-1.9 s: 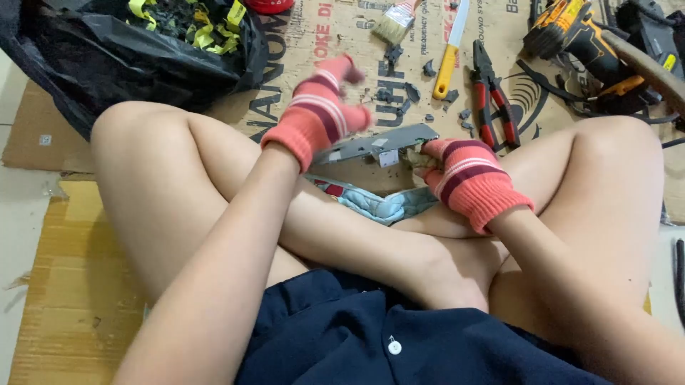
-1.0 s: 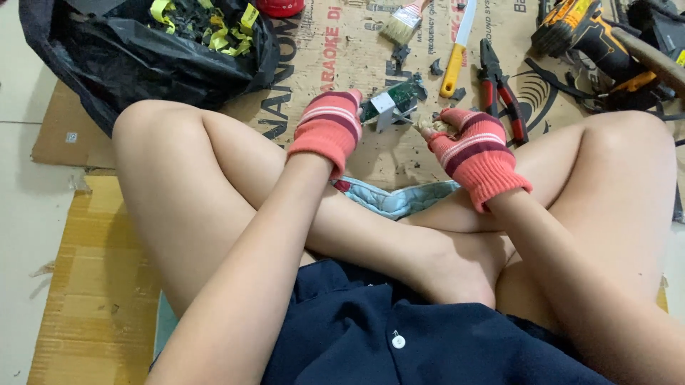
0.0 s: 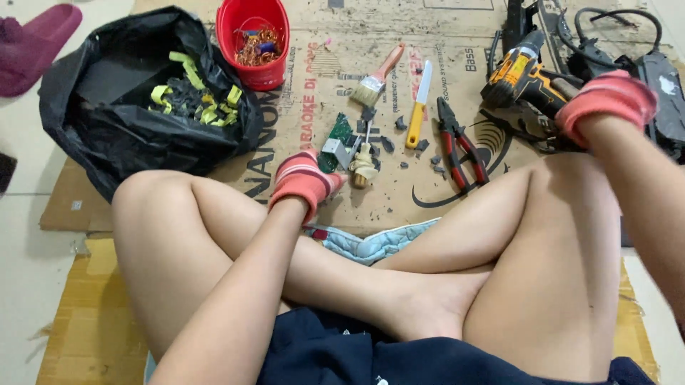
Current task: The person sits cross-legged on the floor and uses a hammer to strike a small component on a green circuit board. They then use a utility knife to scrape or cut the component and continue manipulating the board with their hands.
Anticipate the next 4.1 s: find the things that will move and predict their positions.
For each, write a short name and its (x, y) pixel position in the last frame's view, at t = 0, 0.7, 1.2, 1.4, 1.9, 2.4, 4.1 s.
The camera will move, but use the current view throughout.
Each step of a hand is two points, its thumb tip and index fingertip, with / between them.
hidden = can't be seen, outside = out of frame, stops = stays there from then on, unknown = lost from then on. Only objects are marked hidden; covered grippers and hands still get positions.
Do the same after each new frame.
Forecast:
green circuit board: (336, 145) (328, 133) (328, 132) (335, 130) (328, 128) (324, 142) (321, 132)
wooden-handled hammer: (573, 94) (569, 103) (555, 134) (424, 190) (369, 163) (376, 191) (392, 168)
silver metal heat sink: (340, 151) (333, 136) (330, 136) (342, 138) (333, 131) (329, 137) (326, 135)
left hand: (347, 175)/(315, 152) (332, 152)/(321, 135) (340, 164)/(300, 142) (344, 173)/(309, 143) (332, 185)/(312, 137) (333, 187)/(313, 145) (323, 187)/(315, 141)
right hand: (566, 109)/(604, 122) (555, 130)/(557, 129) (526, 103)/(534, 106) (405, 180)/(403, 134) (359, 119)/(360, 116) (425, 168)/(391, 177) (368, 158)/(367, 116)

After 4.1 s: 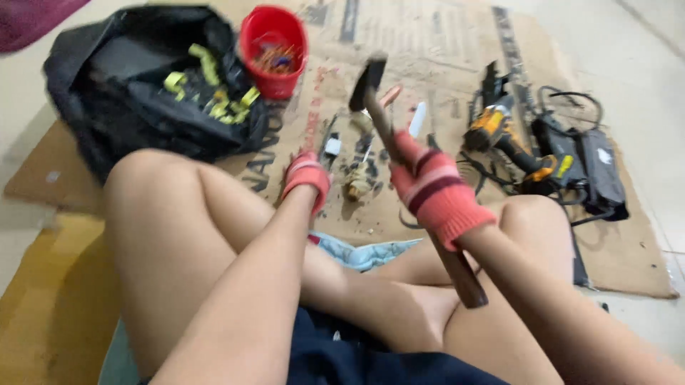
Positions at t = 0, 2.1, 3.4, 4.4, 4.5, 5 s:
green circuit board: (329, 142) (330, 131) (339, 123) (341, 121) (340, 123) (335, 119)
wooden-handled hammer: (414, 176) (421, 128) (412, 95) (399, 174) (417, 186) (393, 137)
silver metal heat sink: (333, 147) (335, 137) (347, 135) (353, 135) (346, 135) (344, 130)
left hand: (324, 194)/(320, 151) (348, 168)/(322, 143) (344, 172)/(318, 141) (331, 179)/(318, 141) (331, 176)/(318, 140) (332, 173)/(319, 142)
right hand: (385, 168)/(388, 132) (396, 120)/(394, 102) (409, 120)/(413, 84) (382, 166)/(389, 140) (401, 168)/(409, 149) (378, 131)/(375, 106)

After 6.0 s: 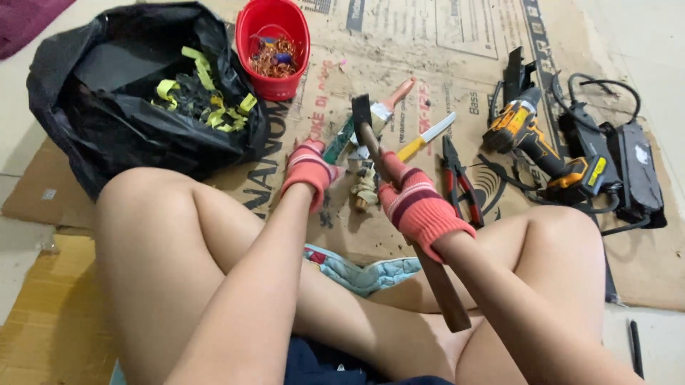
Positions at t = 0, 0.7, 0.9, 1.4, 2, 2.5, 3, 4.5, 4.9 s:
green circuit board: (339, 141) (332, 140) (341, 121) (333, 151) stops
wooden-handled hammer: (407, 209) (482, 205) (554, 171) (557, 130) (557, 130) (557, 130) (557, 130) (436, 217) (426, 213)
silver metal heat sink: (353, 142) (366, 157) (366, 157) (366, 157) (359, 139) (373, 130) (362, 127) (322, 158) (327, 159)
left hand: (342, 172)/(322, 148) (332, 139)/(303, 110) (365, 129)/(336, 101) (399, 134)/(370, 111) (420, 162)/(388, 140) (431, 155)/(421, 133) (401, 136)/(381, 149) (305, 125)/(306, 141) (301, 126)/(306, 141)
right hand: (381, 185)/(380, 156) (458, 191)/(468, 160) (517, 175)/(522, 151) (468, 165)/(477, 146) (397, 192)/(402, 183) (417, 183)/(404, 183) (405, 192)/(392, 189) (412, 225)/(409, 198) (418, 190)/(412, 203)

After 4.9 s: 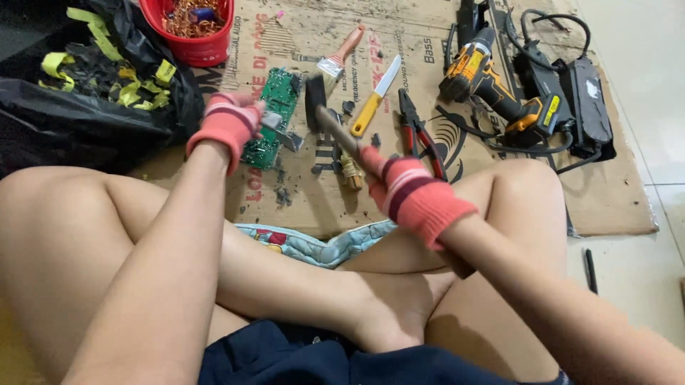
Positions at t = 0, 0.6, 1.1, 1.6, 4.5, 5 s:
wooden-handled hammer: (380, 176) (365, 152) (377, 190) (386, 166) (378, 136) (367, 125)
silver metal heat sink: (281, 129) (280, 128) (285, 131) (283, 132) (295, 134) (299, 131)
left hand: (241, 94)/(250, 112) (271, 107)/(259, 101) (271, 111)/(258, 103) (266, 112)/(257, 109) (264, 75)/(271, 88) (262, 70)/(275, 98)
right hand: (372, 152)/(370, 167) (396, 132)/(378, 156) (373, 148)/(373, 180) (392, 151)/(366, 191) (381, 133)/(373, 102) (381, 130)/(361, 116)

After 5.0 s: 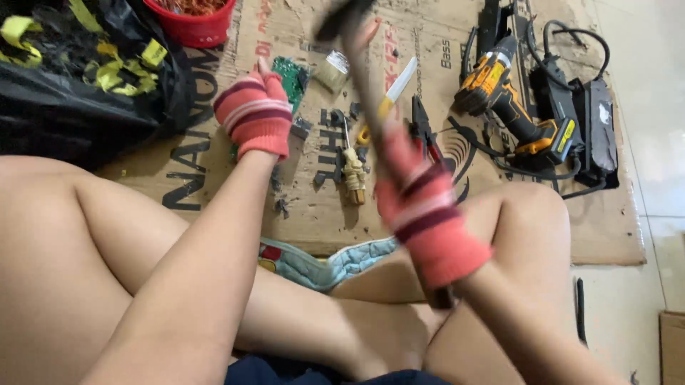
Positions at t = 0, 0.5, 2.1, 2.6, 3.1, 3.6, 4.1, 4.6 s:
wooden-handled hammer: (387, 150) (381, 206) (380, 213) (405, 191) (466, 147) (461, 168) stops
silver metal heat sink: (301, 128) (301, 137) (296, 139) (295, 137) (331, 165) (369, 269) (388, 253) (377, 251)
left hand: (269, 63)/(280, 94) (276, 77)/(279, 97) (254, 70)/(269, 105) (255, 70)/(266, 96) (248, 57)/(283, 113) (312, 161)/(316, 209) (372, 247)/(362, 199) (359, 251)/(361, 234)
right hand: (400, 154)/(379, 134) (434, 188)/(410, 178) (417, 168)/(378, 182) (410, 138)/(394, 158) (464, 150)/(462, 119) (388, 196)/(371, 241) (445, 219)/(430, 238) (407, 230)/(411, 241)

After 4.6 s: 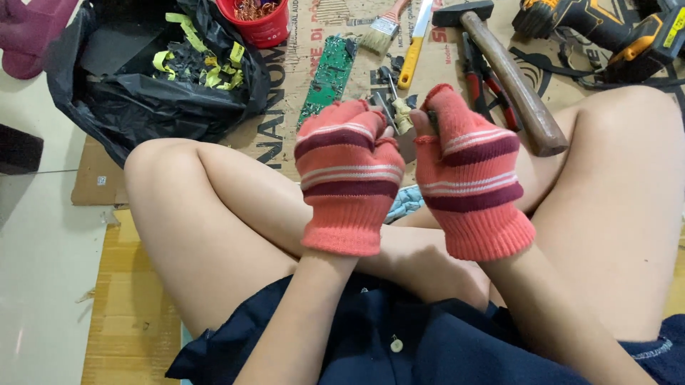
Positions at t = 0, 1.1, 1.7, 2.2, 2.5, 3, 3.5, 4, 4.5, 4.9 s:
silver metal heat sink: (400, 137) (413, 138) (420, 155) (419, 160) (428, 156) (422, 163) (434, 157) (442, 159) (404, 161) (426, 159)
left hand: (385, 140)/(387, 128) (260, 71)/(273, 72) (406, 142)/(394, 152) (408, 143)/(393, 157) (407, 120)/(406, 145) (399, 129)/(397, 150) (408, 121)/(396, 137) (427, 111)/(421, 132) (378, 150)/(371, 147) (200, 89)/(195, 114)
right hand: (421, 109)/(429, 121) (439, 118)/(448, 129) (426, 125)/(436, 144) (436, 124)/(435, 139) (453, 114)/(435, 128) (447, 114)/(427, 137) (448, 108)/(440, 122) (456, 108)/(447, 122) (426, 123)/(426, 138) (444, 127)/(441, 143)

